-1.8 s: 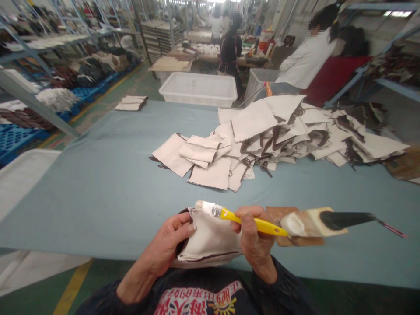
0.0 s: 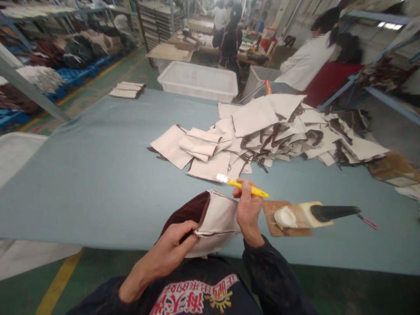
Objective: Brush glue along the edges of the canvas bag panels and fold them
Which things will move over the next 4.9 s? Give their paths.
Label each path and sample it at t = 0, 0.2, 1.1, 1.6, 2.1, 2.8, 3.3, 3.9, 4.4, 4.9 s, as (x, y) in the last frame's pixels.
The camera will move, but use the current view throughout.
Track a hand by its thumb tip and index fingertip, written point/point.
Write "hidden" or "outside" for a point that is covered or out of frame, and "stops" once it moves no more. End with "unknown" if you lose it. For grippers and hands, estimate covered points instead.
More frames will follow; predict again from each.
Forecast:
yellow-handled glue brush: (239, 185) (242, 211) (235, 208) (238, 201) (229, 204) (231, 218) (223, 196) (232, 192) (237, 222) (234, 222)
cream canvas bag with brown trim: (207, 222) (200, 229) (199, 214) (209, 210) (205, 211) (207, 223) (207, 229) (206, 225) (203, 214) (203, 212)
left hand: (199, 234)/(199, 243) (195, 236)/(194, 248) (195, 223)/(201, 227) (203, 203)/(208, 205) (206, 207)/(211, 206) (205, 214)/(210, 212) (200, 211)/(206, 215) (198, 234)/(196, 244) (191, 229)/(190, 243) (193, 228)/(191, 243)
right hand: (247, 179)/(237, 183) (249, 197)/(242, 208) (237, 197)/(234, 215) (245, 186)/(239, 203) (230, 201)/(227, 208) (232, 218)/(227, 226) (221, 194)/(215, 193) (232, 186)/(226, 192) (240, 206)/(232, 223) (241, 208)/(232, 224)

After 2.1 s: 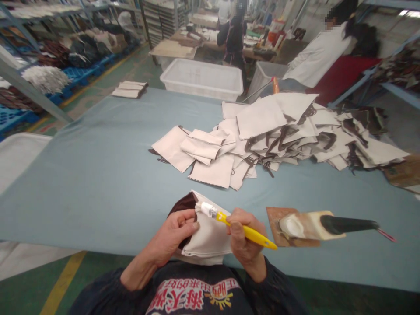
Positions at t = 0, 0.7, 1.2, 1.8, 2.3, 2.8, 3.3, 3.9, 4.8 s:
yellow-handled glue brush: (231, 222) (233, 243) (225, 211) (235, 205) (240, 244) (237, 244) (251, 248) (254, 245) (224, 224)
cream canvas bag with brown trim: (205, 229) (206, 244) (206, 251) (206, 243) (203, 228) (203, 226) (207, 236) (222, 268) (213, 255)
left hand: (205, 225)/(211, 221) (204, 235)/(211, 230) (199, 231)/(206, 233) (197, 251)/(194, 262) (190, 245)/(187, 263) (192, 245)/(189, 263) (206, 243)/(199, 253) (209, 251)/(213, 249) (202, 249)/(210, 236)
right hand: (233, 219)/(229, 225) (234, 245)/(228, 251) (223, 210)/(216, 208) (235, 200)/(228, 205) (244, 227)/(235, 244) (244, 229)/(235, 245) (255, 230)/(247, 248) (252, 234)/(241, 244) (216, 217)/(213, 226)

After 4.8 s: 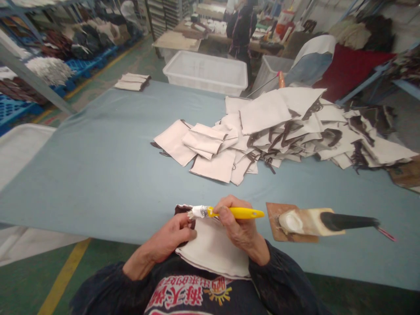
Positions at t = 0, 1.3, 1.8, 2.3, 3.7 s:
yellow-handled glue brush: (223, 213) (223, 190) (210, 181) (242, 203) (214, 247)
cream canvas bag with brown trim: (211, 243) (208, 205) (194, 201) (195, 215) (195, 217)
right hand: (215, 206)/(212, 215) (221, 188)/(213, 192) (209, 177)/(205, 182) (253, 197)/(238, 205) (224, 229)/(214, 245)

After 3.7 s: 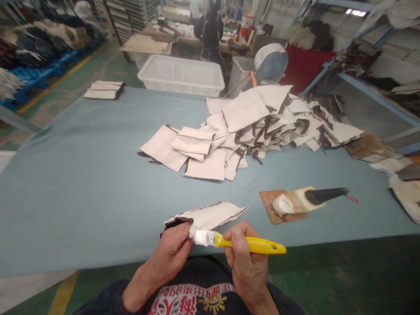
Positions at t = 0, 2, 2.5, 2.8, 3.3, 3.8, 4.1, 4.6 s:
yellow-handled glue brush: (232, 242) (239, 238) (226, 231) (231, 226) (216, 242) (240, 250) (236, 261) (233, 262)
cream canvas bag with brown trim: (205, 219) (218, 259) (209, 248) (199, 241) (186, 240) (188, 243) (190, 241) (191, 243)
left hand: (192, 236)/(196, 249) (209, 250)/(217, 239) (197, 237)/(207, 229) (183, 232)/(194, 226) (171, 231)/(182, 225) (172, 260)/(172, 278) (180, 268)/(186, 281) (185, 263)/(191, 277)
right hand: (238, 223)/(231, 241) (234, 237)/(229, 243) (222, 229)/(216, 233) (229, 227)/(222, 233) (204, 242)/(199, 244) (241, 238)/(231, 247) (234, 244)/(229, 259) (237, 238)/(231, 258)

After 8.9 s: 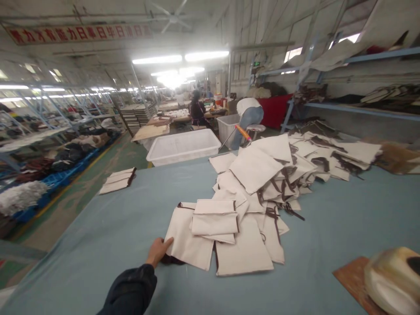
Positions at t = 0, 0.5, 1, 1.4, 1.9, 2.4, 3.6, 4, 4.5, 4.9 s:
cream canvas bag with brown trim: (190, 236) outside outside outside outside outside outside outside outside outside
left hand: (172, 238)/(168, 241) outside outside outside outside outside outside outside outside outside

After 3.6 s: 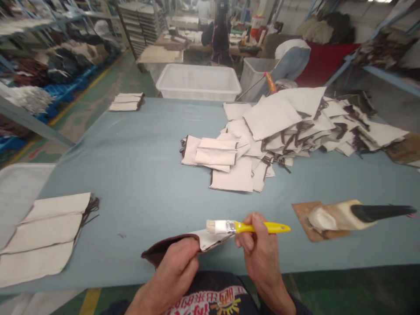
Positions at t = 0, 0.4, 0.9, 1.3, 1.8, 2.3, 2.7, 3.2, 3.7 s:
yellow-handled glue brush: (247, 227) (249, 238) (250, 246) (245, 257) (256, 265) (257, 276) (254, 277) (260, 237) (262, 249)
cream canvas bag with brown trim: (194, 243) (203, 229) (206, 223) (204, 224) (203, 226) (203, 229) (206, 230) (219, 253) (220, 261)
left hand: (193, 253)/(202, 262) (196, 247)/(201, 261) (196, 244)/(206, 256) (196, 244)/(200, 261) (199, 248)/(207, 260) (199, 250)/(209, 260) (204, 252)/(212, 263) (205, 249)/(209, 250) (209, 257)/(218, 249)
right hand: (255, 212)/(245, 225) (253, 223)/(244, 241) (254, 236)/(243, 252) (248, 240)/(240, 258) (252, 247)/(245, 266) (258, 253)/(250, 272) (250, 255)/(243, 275) (261, 223)/(250, 237) (252, 235)/(245, 245)

